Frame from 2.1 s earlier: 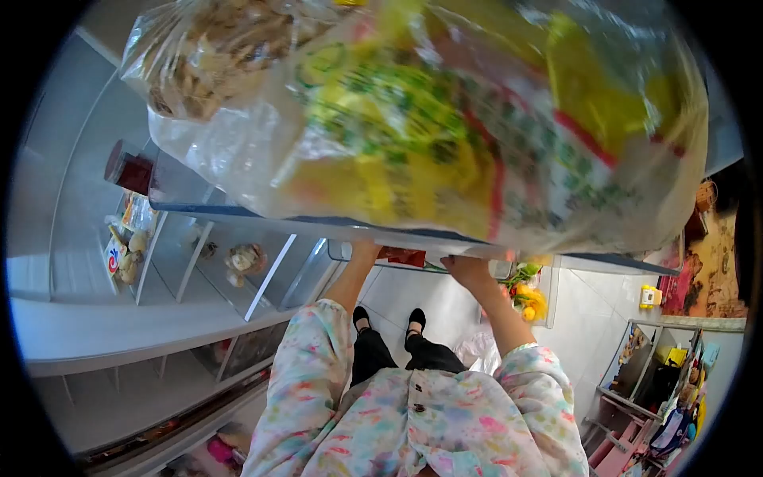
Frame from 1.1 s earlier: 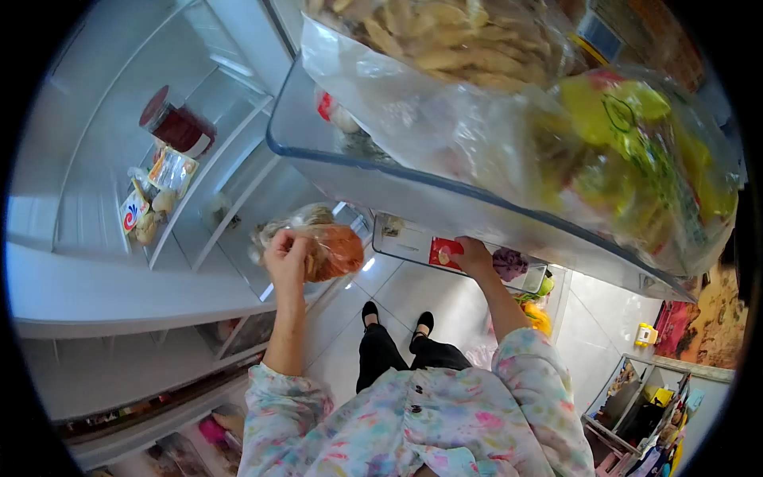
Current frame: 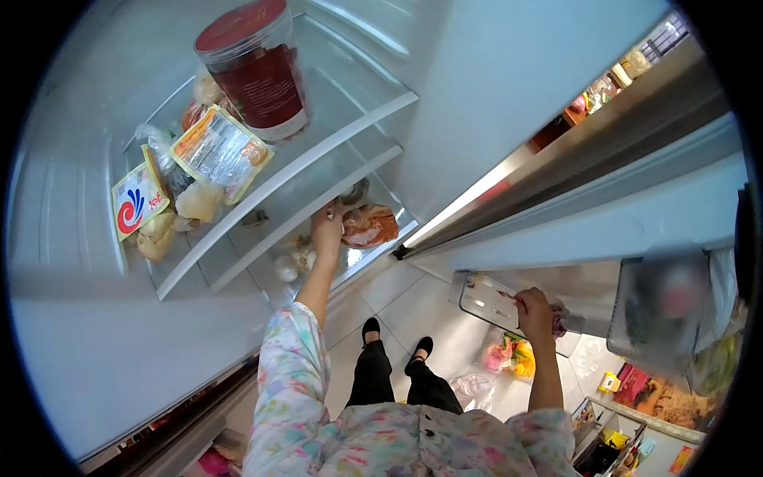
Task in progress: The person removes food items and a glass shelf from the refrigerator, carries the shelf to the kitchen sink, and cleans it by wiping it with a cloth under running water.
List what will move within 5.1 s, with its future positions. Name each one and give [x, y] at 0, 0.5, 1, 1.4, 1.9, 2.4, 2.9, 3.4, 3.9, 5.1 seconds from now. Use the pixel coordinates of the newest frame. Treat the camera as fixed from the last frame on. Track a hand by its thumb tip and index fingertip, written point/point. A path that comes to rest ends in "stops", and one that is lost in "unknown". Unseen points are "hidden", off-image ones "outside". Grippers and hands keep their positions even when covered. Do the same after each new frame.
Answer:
purple cleaning cloth: [557, 320] [557, 320] [557, 320] [557, 320] [557, 320] [536, 336] [553, 333] [540, 333] [492, 294] [513, 282]
small red packet: [513, 298] [376, 253] [342, 217] [334, 218] [302, 218] stops
green sealing clip: [525, 335] [525, 335] [525, 335] [525, 335] [525, 335] [525, 335] [525, 335] [500, 314] [465, 320] hidden
left hand: [341, 209]/[333, 205] [351, 233]/[353, 229] [344, 215]/[339, 209] [335, 224]/[321, 214] [497, 321]/[502, 304] [347, 242]/[337, 229] [528, 326]/[532, 322] [534, 320]/[535, 315] [490, 341]/[491, 336] [322, 220]/[308, 213]
right hand: [521, 303]/[520, 297] [388, 255]/[386, 249] [457, 306]/[455, 299] [465, 282]/[469, 273] [497, 307]/[492, 303] [547, 320]/[555, 314] [559, 332]/[571, 322] [553, 331]/[558, 326] [498, 287]/[496, 285] [508, 288]/[511, 275]

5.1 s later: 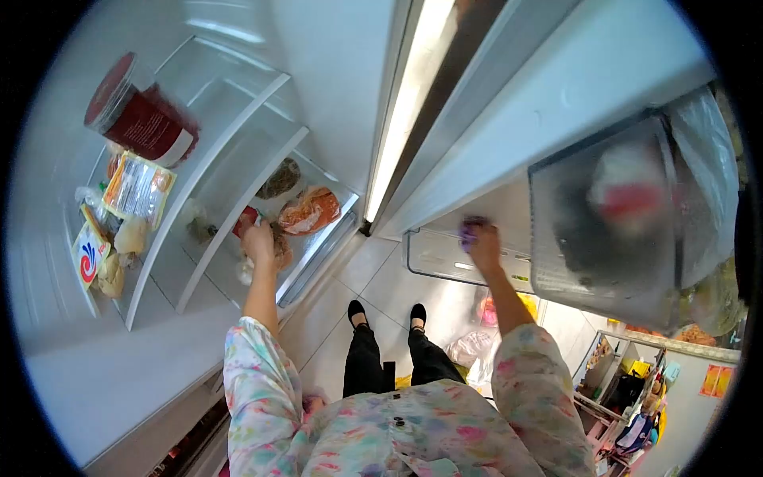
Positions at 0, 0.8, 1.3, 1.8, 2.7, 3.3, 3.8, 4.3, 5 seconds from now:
purple cleaning cloth: [472, 231] [447, 258] [422, 257] [447, 261] hidden hidden hidden [442, 264] [442, 268]
left hand: [262, 219]/[249, 216] [415, 252]/[401, 239] [406, 251]/[401, 241] [405, 250]/[401, 245] [506, 261]/[505, 251] [477, 252]/[472, 243] [480, 253]/[476, 246] [442, 264]/[436, 255] [443, 264]/[429, 254]
right hand: [466, 239]/[466, 225] [448, 248]/[441, 238] [430, 264]/[417, 260] [448, 253]/[444, 245] [562, 288]/[568, 277] [564, 288]/[574, 271] [559, 292]/[570, 273] [556, 292]/[567, 274] [555, 299]/[568, 281]

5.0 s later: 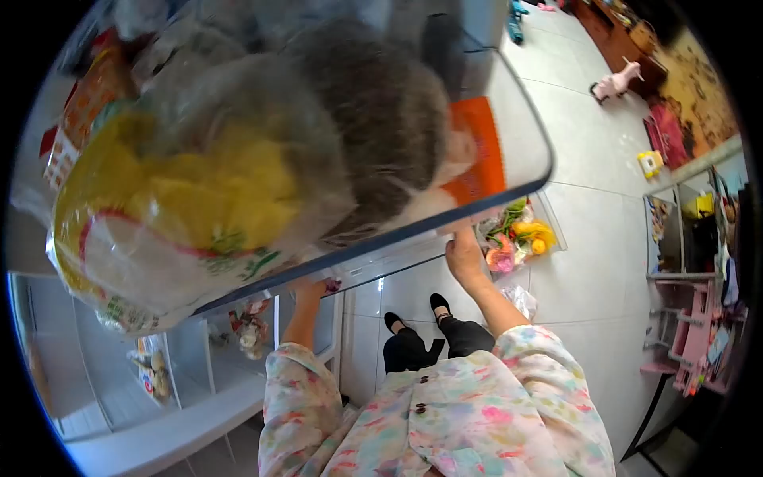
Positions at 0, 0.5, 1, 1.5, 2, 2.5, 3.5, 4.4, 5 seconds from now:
purple cleaning cloth: [330, 285] [312, 314] [293, 345] [297, 364] [312, 336] [374, 339] [530, 304] [423, 269] [383, 228]
left hand: [328, 282]/[322, 279] [271, 248]/[281, 244] [267, 343]/[275, 337] [276, 363]/[282, 356] [275, 330]/[280, 324] [350, 335]/[349, 325] [557, 317]/[558, 312] [399, 272]/[402, 264] [357, 295]/[338, 284]
right hand: [458, 243]/[454, 216] [453, 242]/[451, 215] [313, 288]/[306, 285] [308, 280]/[308, 276] [297, 322]/[299, 318] [360, 332]/[352, 327] [564, 340]/[579, 327] [431, 277]/[427, 260] [384, 243]/[378, 232]

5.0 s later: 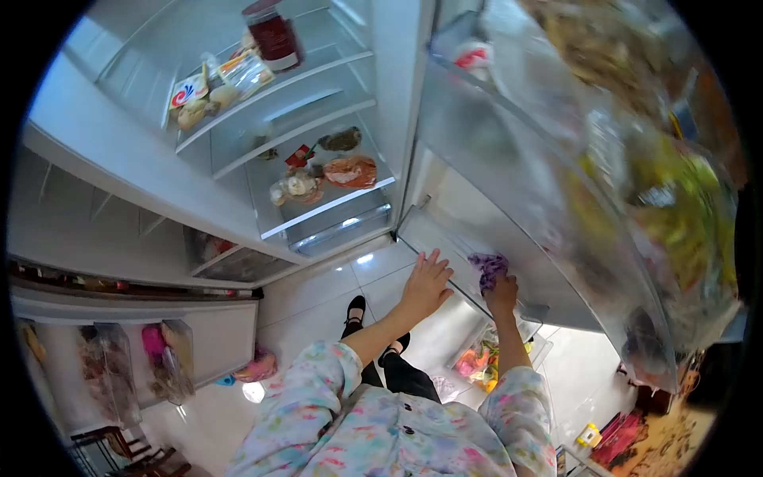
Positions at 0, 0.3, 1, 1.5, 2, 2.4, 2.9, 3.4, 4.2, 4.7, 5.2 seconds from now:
purple cleaning cloth: [490, 270] [443, 229] [440, 203] [472, 238] [498, 281] [502, 281] [502, 281] [503, 289] [488, 274] [528, 337] [520, 343]
left hand: [448, 289]/[451, 268] [443, 283]/[448, 256] [415, 242]/[400, 218] [417, 238]/[413, 214] [470, 268]/[473, 266] [510, 304]/[513, 300] [513, 338]/[513, 334] [508, 294]/[519, 286] [500, 281]/[501, 278] [523, 330]/[525, 326] [429, 262]/[422, 250]
right hand: [489, 282]/[495, 272] [439, 247]/[434, 225] [436, 206]/[446, 197] [483, 233]/[494, 222] [507, 308]/[512, 298] [512, 322]/[520, 308] [544, 353]/[543, 350] [518, 333]/[531, 329] [522, 334]/[534, 331] [516, 339]/[528, 329] [517, 338]/[527, 333]

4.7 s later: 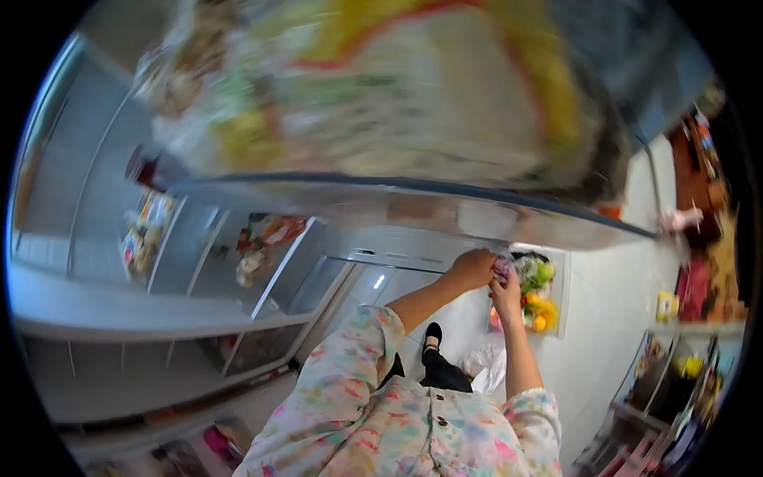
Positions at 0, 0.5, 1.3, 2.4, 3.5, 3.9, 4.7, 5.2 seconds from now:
purple cleaning cloth: [502, 270] [499, 280] [384, 240] [277, 221] [488, 246] [480, 249] [353, 229] [273, 262]
clear bag of orange food: [281, 230] [281, 230] [281, 230] [273, 233] [464, 231] [461, 232] [455, 232] [455, 232]
clear bag of pale dried pieces: [252, 264] [252, 264] [252, 264] [243, 247] [390, 245] [432, 230] [421, 241] [421, 241]
left hand: [489, 266]/[491, 262] [369, 261]/[359, 255] [380, 252]/[376, 245] [246, 242]/[238, 235] [394, 229]/[393, 222] [440, 230]/[429, 216] [300, 282]/[296, 275] [248, 256]/[231, 251]
right hand: [490, 278]/[499, 262] [491, 277]/[502, 265] [396, 266]/[402, 242] [277, 224]/[271, 217] [487, 251]/[486, 239] [479, 251]/[480, 225] [362, 237]/[350, 229] [273, 256]/[270, 251]

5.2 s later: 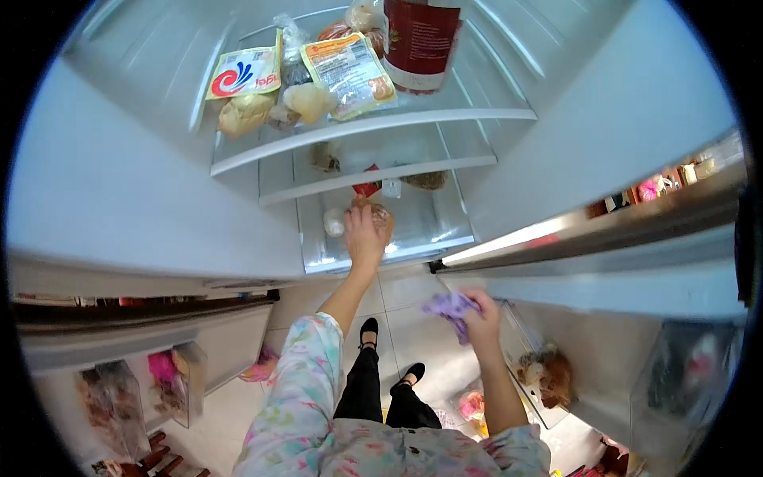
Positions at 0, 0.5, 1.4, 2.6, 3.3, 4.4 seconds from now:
purple cleaning cloth: [452, 310] [435, 207] [536, 361] hidden hidden [415, 297]
clear bag of dried green herbs: [424, 179] [422, 178] [545, 328] [526, 334] stops
small red packet: [367, 182] [367, 182] [367, 182] [367, 182] hidden [415, 265]
green sealing clip: [381, 178] [381, 178] [381, 178] hidden hidden [460, 253]
clear bag of pinkish-brown food: [374, 221] [374, 227] [527, 330] [503, 321] stops
small round white food bundle: [335, 222] [335, 222] [335, 222] hidden hidden [365, 271]
small knotted clear plastic bag: [325, 155] [325, 155] [325, 155] hidden hidden [349, 227]
left hand: [379, 224]/[366, 201] [373, 220]/[355, 201] [524, 344]/[540, 326] [328, 174]/[326, 171] [339, 163]/[333, 159] [358, 253]/[348, 240]
right hand: [461, 307]/[460, 297] [418, 179]/[426, 174] [544, 353]/[556, 342] [390, 201]/[397, 186] [378, 180]/[382, 173] [417, 282]/[430, 267]

